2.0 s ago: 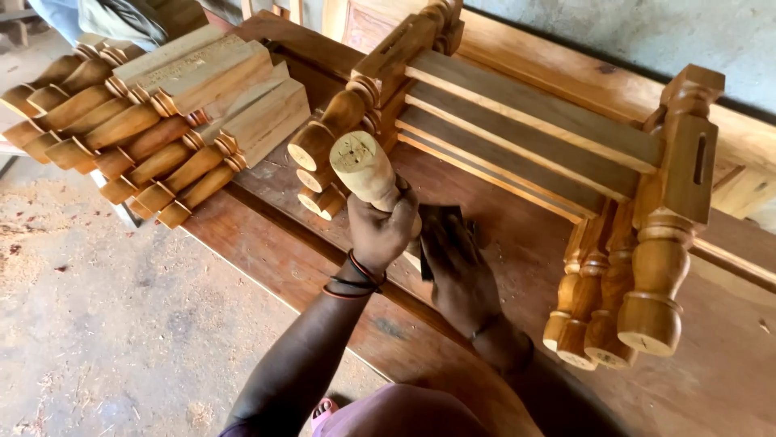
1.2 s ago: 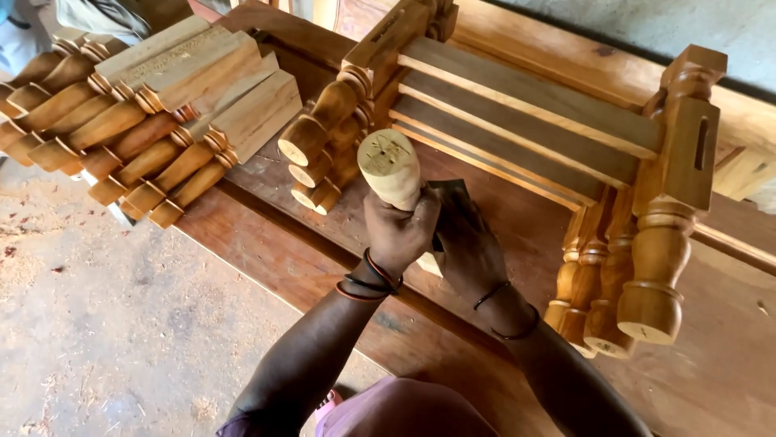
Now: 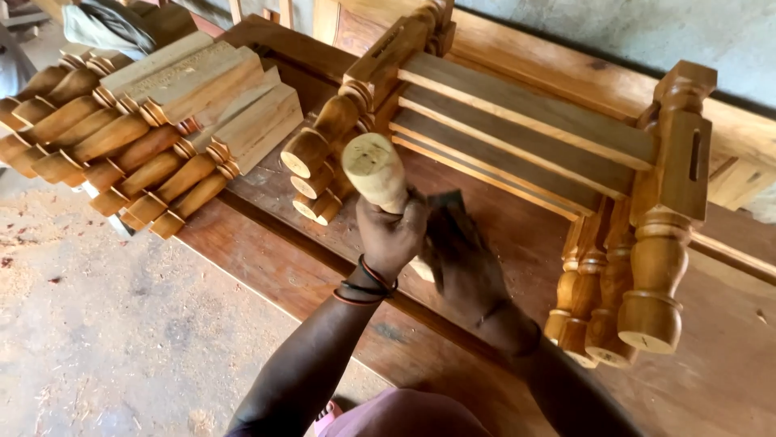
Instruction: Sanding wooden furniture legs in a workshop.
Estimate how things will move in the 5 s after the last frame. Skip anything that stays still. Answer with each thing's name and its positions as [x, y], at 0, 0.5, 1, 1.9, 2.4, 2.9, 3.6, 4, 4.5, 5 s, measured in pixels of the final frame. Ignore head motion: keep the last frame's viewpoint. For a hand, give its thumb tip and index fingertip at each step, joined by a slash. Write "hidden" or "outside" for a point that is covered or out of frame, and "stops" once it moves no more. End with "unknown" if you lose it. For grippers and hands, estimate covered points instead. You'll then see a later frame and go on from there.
pale turned wooden furniture leg: [394, 203] [393, 198] [389, 204] [396, 197] [394, 202] [377, 201] [385, 207] [382, 213] [356, 216] [365, 218]
dark folded sandpaper: [446, 215] [449, 217] [438, 207] [445, 213] [445, 213] [435, 223] [437, 214] [433, 209] [421, 220] [416, 202]
left hand: [412, 196]/[414, 196] [421, 193]/[422, 194] [414, 196]/[412, 199] [418, 188]/[406, 182] [408, 187]/[404, 182] [400, 183]/[391, 175] [401, 190]/[396, 183] [399, 195]/[394, 192] [372, 201]/[367, 193] [376, 211]/[375, 199]
right hand: [425, 250]/[428, 213] [429, 251]/[432, 217] [420, 253]/[425, 215] [422, 258]/[428, 218] [423, 255]/[425, 219] [422, 258]/[419, 219] [422, 254]/[420, 217] [420, 250]/[419, 211] [404, 261]/[401, 221] [404, 252]/[402, 212]

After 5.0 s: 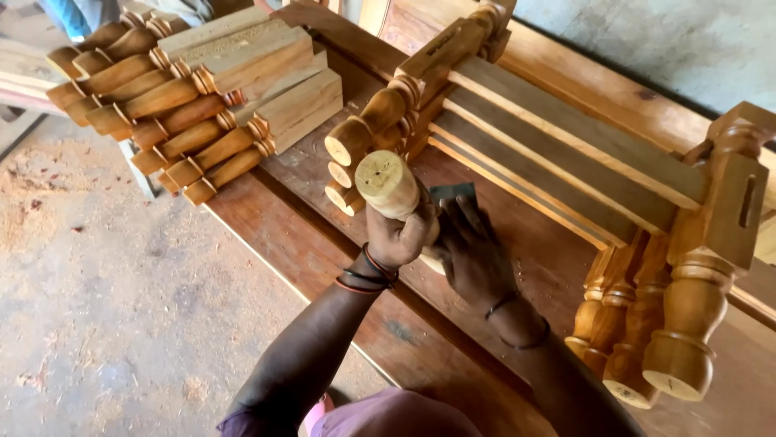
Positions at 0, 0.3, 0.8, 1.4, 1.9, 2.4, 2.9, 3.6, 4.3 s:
pale turned wooden furniture leg: [409, 214] [414, 210] [403, 214] [405, 207] [414, 214] [399, 212] [400, 215] [392, 210] [398, 214]
dark folded sandpaper: [456, 206] [458, 203] [460, 233] [459, 233] [465, 212] [456, 231] [454, 209] [455, 225] [463, 238]
left hand: [420, 208]/[422, 197] [432, 200]/[425, 197] [427, 194]/[426, 191] [433, 189]/[431, 191] [435, 199]/[430, 196] [421, 193]/[421, 190] [417, 201]/[407, 190] [413, 198]/[412, 203] [426, 205]/[422, 203]
right hand: [436, 254]/[441, 214] [441, 246]/[445, 206] [432, 266]/[440, 229] [439, 268]/[442, 226] [439, 261]/[444, 222] [431, 263]/[437, 225] [443, 245]/[445, 210] [431, 270]/[437, 231] [439, 277]/[448, 233]

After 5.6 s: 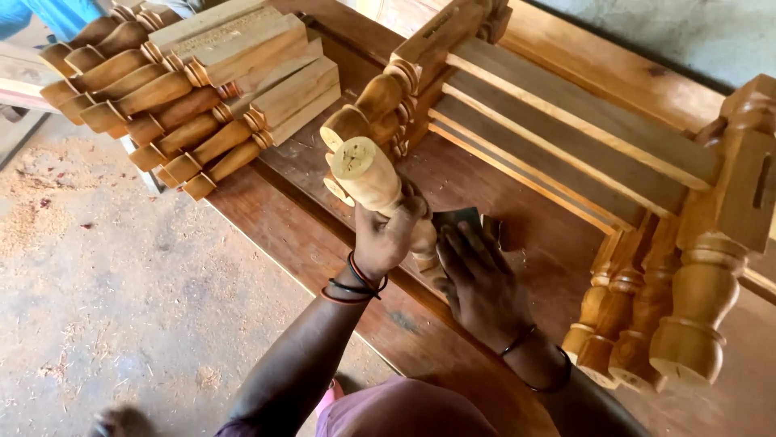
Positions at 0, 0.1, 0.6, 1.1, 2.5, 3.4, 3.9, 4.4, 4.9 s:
pale turned wooden furniture leg: [394, 208] [395, 212] [365, 219] [375, 220] [416, 208] [410, 189] [412, 192] [409, 193] [394, 195]
dark folded sandpaper: [461, 232] [459, 222] [454, 228] [445, 241] [466, 209] [459, 208] [461, 199] [459, 212] [475, 201]
left hand: [416, 203]/[415, 198] [416, 207]/[415, 203] [376, 200]/[380, 202] [393, 199]/[393, 205] [443, 201]/[441, 192] [437, 166]/[434, 179] [437, 171]/[432, 173] [441, 174]/[435, 180] [409, 183]/[405, 176]
right hand: [439, 272]/[441, 233] [440, 266]/[438, 227] [444, 270]/[440, 235] [430, 284]/[428, 244] [443, 245]/[448, 209] [437, 241]/[441, 206] [438, 237]/[442, 203] [437, 241]/[444, 205] [455, 234]/[463, 199]

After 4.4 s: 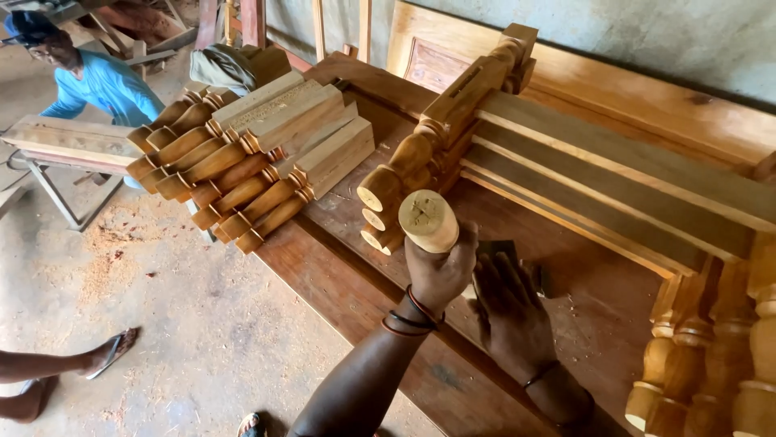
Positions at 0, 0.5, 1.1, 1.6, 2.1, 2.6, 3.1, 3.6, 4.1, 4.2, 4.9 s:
pale turned wooden furniture leg: [445, 249] [430, 251] [437, 258] [429, 256] [413, 263] [407, 266] [411, 261] [435, 262] [448, 250] stops
dark folded sandpaper: [497, 263] [513, 252] [493, 249] [517, 240] [475, 253] [478, 275] [503, 271] [499, 274] [510, 275] [511, 266] [510, 256]
left hand: [476, 229]/[469, 235] [444, 239]/[440, 232] [456, 252]/[449, 241] [442, 243]/[433, 236] [430, 246]/[424, 249] [427, 253]/[420, 252] [423, 260]/[419, 247] [452, 251]/[445, 243] [468, 241]/[454, 226] [473, 244]/[461, 231] [477, 239]/[465, 237]
right hand: [476, 293]/[480, 256] [494, 286]/[500, 251] [472, 292]/[474, 257] [497, 280]/[498, 245] [460, 300]/[458, 266] [463, 310]/[463, 275] [478, 316]/[486, 279] [479, 310]/[483, 271] [488, 306]/[495, 267] [489, 302]/[495, 263] [491, 293]/[491, 257]

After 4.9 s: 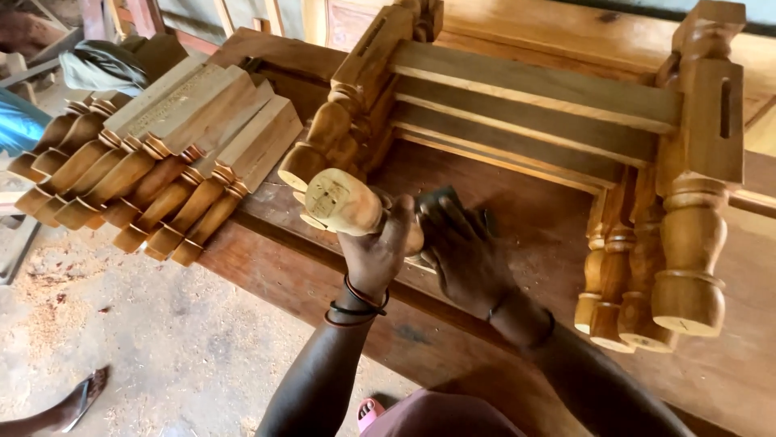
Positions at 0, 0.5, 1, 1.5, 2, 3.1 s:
pale turned wooden furniture leg: [380, 223] [373, 227] [384, 211] [400, 206] [375, 215] [382, 202]
dark folded sandpaper: [440, 210] [440, 231] [448, 221] [456, 205] [474, 196] [448, 234]
left hand: [402, 201]/[390, 202] [396, 199]/[370, 189] [409, 185]/[406, 196] [427, 181]/[420, 195] [388, 200]/[378, 188] [401, 183]/[400, 196]
right hand: [431, 251]/[422, 215] [430, 263]/[426, 226] [437, 260]/[431, 225] [438, 249]/[434, 216] [460, 231]/[457, 193] [433, 264]/[428, 228]

